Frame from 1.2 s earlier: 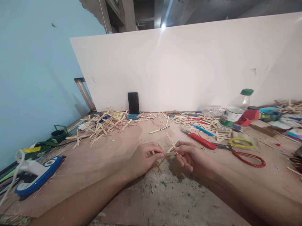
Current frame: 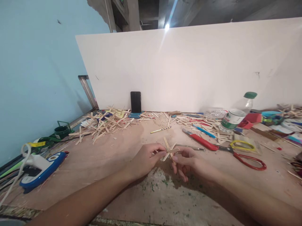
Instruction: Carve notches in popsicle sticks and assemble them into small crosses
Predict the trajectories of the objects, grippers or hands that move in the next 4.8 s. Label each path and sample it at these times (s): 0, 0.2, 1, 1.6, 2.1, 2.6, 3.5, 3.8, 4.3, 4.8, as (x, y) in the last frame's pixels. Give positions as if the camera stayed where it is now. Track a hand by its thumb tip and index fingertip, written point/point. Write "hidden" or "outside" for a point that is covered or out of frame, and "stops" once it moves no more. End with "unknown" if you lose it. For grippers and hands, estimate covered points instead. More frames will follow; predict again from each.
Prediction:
wooden popsicle stick cross: (169, 151) (169, 152) (169, 152) (170, 150) (170, 150) (171, 151) (170, 155) (170, 157) (170, 158) (169, 154)
left hand: (168, 152)/(169, 158) (168, 153)/(168, 159) (168, 154)/(168, 160) (171, 151)/(168, 157) (170, 151)/(167, 158) (170, 152)/(167, 157) (171, 156)/(166, 163) (173, 158)/(167, 166) (171, 160)/(168, 168) (168, 157)/(167, 158)
right hand: (170, 157)/(171, 160) (169, 159)/(169, 164) (170, 159)/(171, 168) (171, 156)/(168, 161) (172, 155)/(169, 162) (174, 158)/(176, 168) (170, 163)/(175, 173) (169, 165)/(174, 176) (169, 169)/(177, 181) (169, 161)/(169, 167)

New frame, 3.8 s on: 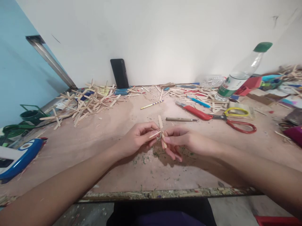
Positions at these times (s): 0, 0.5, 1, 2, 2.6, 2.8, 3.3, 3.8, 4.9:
left hand: (164, 131)/(159, 140) (163, 134)/(159, 142) (159, 131)/(158, 132) (160, 134)/(161, 133) (160, 136)/(160, 136) (160, 135)/(160, 136) (159, 137)/(159, 136) (160, 133)/(162, 131) (161, 138)/(160, 147)
right hand: (160, 139)/(165, 149) (159, 143)/(169, 153) (160, 135)/(160, 141) (157, 142)/(160, 144) (159, 140)/(160, 145) (160, 139)/(160, 145) (158, 134)/(159, 142) (158, 134)/(161, 142) (157, 129)/(157, 131)

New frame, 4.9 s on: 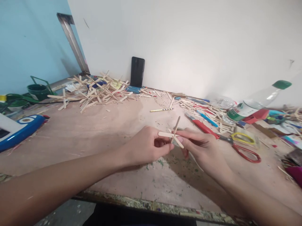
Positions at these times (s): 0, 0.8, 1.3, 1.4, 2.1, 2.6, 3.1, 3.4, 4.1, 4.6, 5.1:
wooden popsicle stick cross: (174, 136) (177, 140) (176, 142) (176, 143) (178, 142) (176, 136) (176, 138) (176, 139) (174, 136) (173, 135) (171, 136)
left hand: (173, 148)/(171, 157) (174, 155)/(168, 161) (182, 150)/(179, 161) (180, 150)/(182, 157) (177, 143)/(183, 135) (178, 147)/(179, 149) (178, 144)/(182, 134) (177, 141)/(186, 138) (183, 144)/(175, 127) (168, 141)/(158, 152) (167, 142)/(158, 153)
right hand: (174, 138)/(171, 139) (178, 142)/(170, 140) (176, 145)/(169, 144) (177, 145)/(170, 145) (179, 142)/(172, 148) (175, 138)/(172, 144) (174, 140)/(172, 145) (175, 141)/(172, 147) (177, 139)/(173, 145) (174, 137)/(174, 142) (172, 139)/(172, 145)

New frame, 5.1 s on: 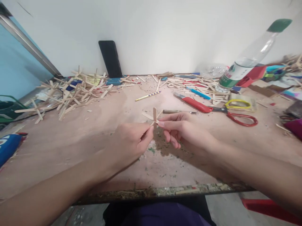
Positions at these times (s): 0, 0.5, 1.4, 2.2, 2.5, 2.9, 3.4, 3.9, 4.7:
wooden popsicle stick cross: (155, 121) (153, 115) (157, 117) (155, 122) (156, 123) (157, 125) (158, 131) (158, 135) (161, 135)
left hand: (152, 128)/(144, 142) (150, 123)/(143, 137) (153, 127)/(150, 134) (152, 123)/(160, 125) (153, 128)/(160, 127) (150, 130)/(160, 131) (152, 130)/(159, 131) (153, 135)/(157, 137) (156, 133)/(159, 137)
right hand: (157, 124)/(158, 130) (158, 120)/(166, 126) (157, 119)/(162, 134) (162, 126)/(157, 127) (162, 125)/(175, 141) (163, 130)/(180, 143) (166, 130)/(178, 145) (163, 136)/(177, 148) (155, 129)/(167, 137)

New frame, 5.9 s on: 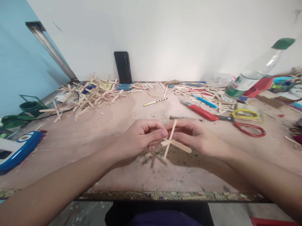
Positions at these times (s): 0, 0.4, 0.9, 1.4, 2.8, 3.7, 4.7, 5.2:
wooden popsicle stick cross: (169, 141) (168, 129) (170, 128) (170, 132) (166, 129) (166, 130) (162, 118) (163, 120)
left hand: (171, 132)/(165, 140) (168, 123)/(160, 131) (168, 122)/(162, 133) (166, 125)/(162, 138) (163, 122)/(163, 128) (165, 124)/(162, 129) (162, 113)/(156, 118) (161, 113)/(157, 119)
right hand: (169, 140)/(166, 138) (166, 136)/(166, 145) (168, 134)/(167, 144) (172, 134)/(161, 140) (175, 121)/(167, 116) (171, 127)/(166, 131) (172, 122)/(170, 126) (174, 119)/(178, 132)

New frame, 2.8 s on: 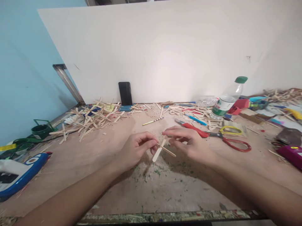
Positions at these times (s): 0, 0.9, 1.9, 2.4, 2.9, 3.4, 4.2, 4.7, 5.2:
wooden popsicle stick cross: (161, 147) (161, 148) (157, 137) (158, 139) (158, 135) (159, 134) (160, 134) stops
left hand: (158, 141)/(158, 146) (160, 142)/(158, 147) (157, 133)/(152, 137) (156, 134)/(153, 138) (156, 136)/(152, 135) (157, 139)/(153, 135) (157, 137)/(153, 134) (158, 137)/(154, 135) (158, 138)/(155, 136)
right hand: (168, 140)/(161, 135) (164, 145)/(161, 149) (165, 140)/(164, 144) (167, 138)/(172, 149) (167, 138)/(165, 135) (168, 133)/(168, 134) (167, 133)/(168, 133) (168, 132)/(167, 131) (170, 128)/(171, 136)

